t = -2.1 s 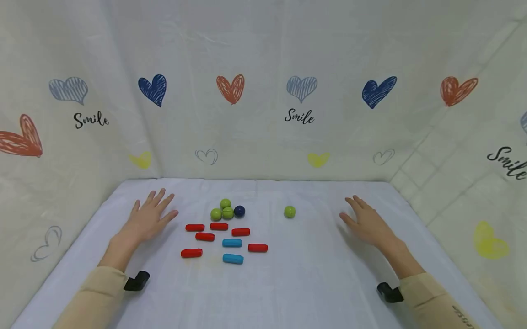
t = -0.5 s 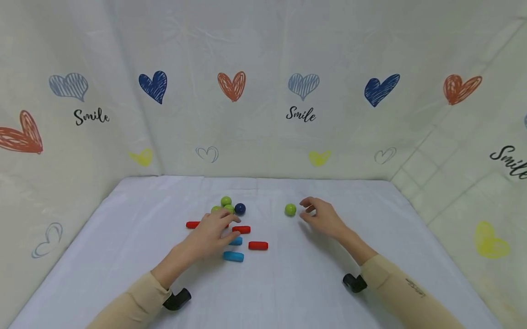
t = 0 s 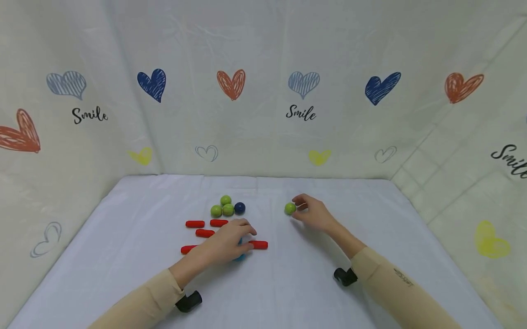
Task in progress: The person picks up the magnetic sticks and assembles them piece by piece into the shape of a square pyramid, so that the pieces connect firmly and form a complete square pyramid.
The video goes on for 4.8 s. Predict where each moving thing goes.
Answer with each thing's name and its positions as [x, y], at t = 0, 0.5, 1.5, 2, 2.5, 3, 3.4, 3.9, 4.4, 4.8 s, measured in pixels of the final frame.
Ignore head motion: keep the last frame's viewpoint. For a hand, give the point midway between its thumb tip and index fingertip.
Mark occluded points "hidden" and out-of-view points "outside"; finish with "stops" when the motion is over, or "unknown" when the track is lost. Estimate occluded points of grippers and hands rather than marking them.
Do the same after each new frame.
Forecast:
green magnetic ball: [290, 209] [290, 209] [289, 214] [285, 219] [281, 224] [279, 224] [280, 225] [280, 225] [280, 225] [285, 223]
red magnetic stick: [259, 245] [258, 245] [263, 238] [265, 232] [266, 227] [266, 226] [266, 225] [265, 225] [266, 225] [270, 223]
left hand: [262, 242] [268, 248] [273, 241] [275, 234] [275, 229] [276, 227] [274, 225] [256, 209] [232, 200] [225, 205]
right hand: [301, 208] [297, 208] [296, 213] [292, 219] [288, 224] [286, 226] [286, 226] [286, 226] [286, 226] [290, 224]

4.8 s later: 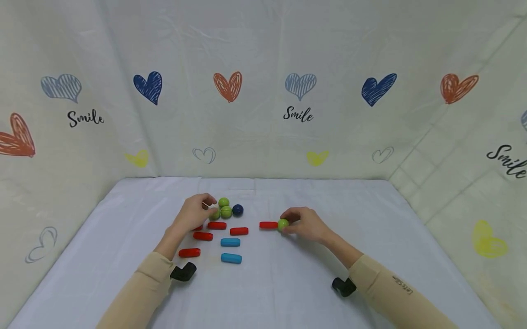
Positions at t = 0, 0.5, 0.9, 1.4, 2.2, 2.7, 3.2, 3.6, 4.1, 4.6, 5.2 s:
green magnetic ball: [214, 214] [215, 214] [214, 211] [215, 208] [233, 215] [247, 221] [256, 223] [260, 224] stops
left hand: [223, 207] [224, 211] [223, 209] [224, 207] [242, 215] [256, 222] [267, 224] [269, 224] [265, 225] [255, 227] [252, 231]

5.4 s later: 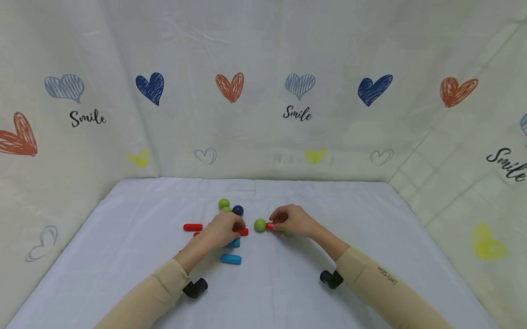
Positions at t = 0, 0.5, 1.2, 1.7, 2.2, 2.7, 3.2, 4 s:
green magnetic ball: [288, 232] [289, 237] [286, 246] [282, 249] stops
green magnetic ball: [260, 226] [265, 222] [271, 221] stops
red magnetic stick: [241, 232] [244, 231] [253, 226] [256, 224] stops
left hand: [251, 233] [254, 231] [263, 226] [266, 225] [269, 223] [266, 222] [251, 211] [234, 208]

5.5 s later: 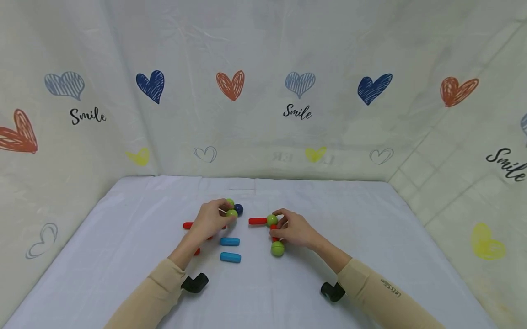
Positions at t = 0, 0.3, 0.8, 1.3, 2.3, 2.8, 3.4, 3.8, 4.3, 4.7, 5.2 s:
green magnetic ball: hidden [277, 248] [277, 249] [277, 249] [278, 250] [277, 252] [262, 250] [262, 250] [260, 250] [257, 252] [251, 252]
red magnetic stick: hidden [274, 233] [274, 233] [275, 234] [276, 235] [279, 237] [274, 241] [275, 240] [274, 242] [272, 246] [267, 248]
green magnetic ball: hidden [272, 220] [272, 220] [272, 221] [274, 221] [281, 224] [285, 232] [286, 232] [286, 234] [286, 239] [283, 245]
red magnetic stick: hidden [258, 221] [257, 221] [258, 221] [260, 221] [267, 220] [275, 221] [275, 221] [275, 222] [277, 226] [278, 230]
green magnetic ball: [232, 215] [236, 217] [243, 222] [243, 222] [245, 222] [253, 218] [267, 212] [267, 212] [268, 213] [271, 216] [274, 218]
light blue magnetic stick: [230, 241] [230, 241] [230, 241] [230, 241] [230, 241] [230, 241] [232, 241] [234, 240] [238, 234] [243, 229] [249, 226]
left hand: [241, 214] [246, 216] [253, 220] [253, 221] [246, 225] [244, 239] [244, 244] [245, 242] [250, 235] [254, 231] [261, 228]

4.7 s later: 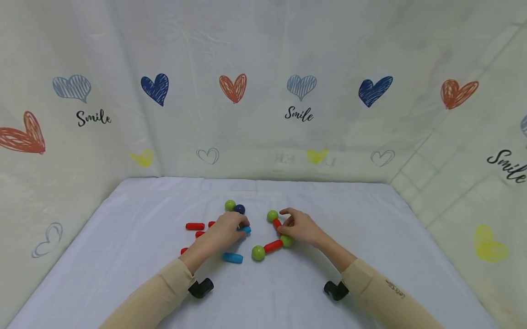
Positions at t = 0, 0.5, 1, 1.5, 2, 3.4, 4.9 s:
light blue magnetic stick: [245, 229] [251, 226] [258, 221] [265, 218] hidden [265, 221] [266, 220]
left hand: [256, 232] [262, 229] [269, 222] [274, 220] unknown

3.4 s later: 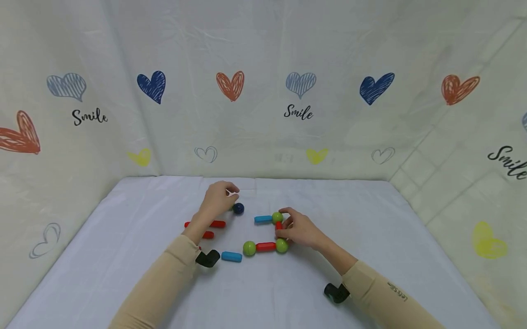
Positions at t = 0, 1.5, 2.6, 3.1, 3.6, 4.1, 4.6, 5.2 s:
green magnetic ball: hidden [227, 202] [240, 215] [245, 220] stops
left hand: [245, 195] [236, 200] [250, 215] [256, 220] [258, 218] [256, 218] [251, 229] [247, 252]

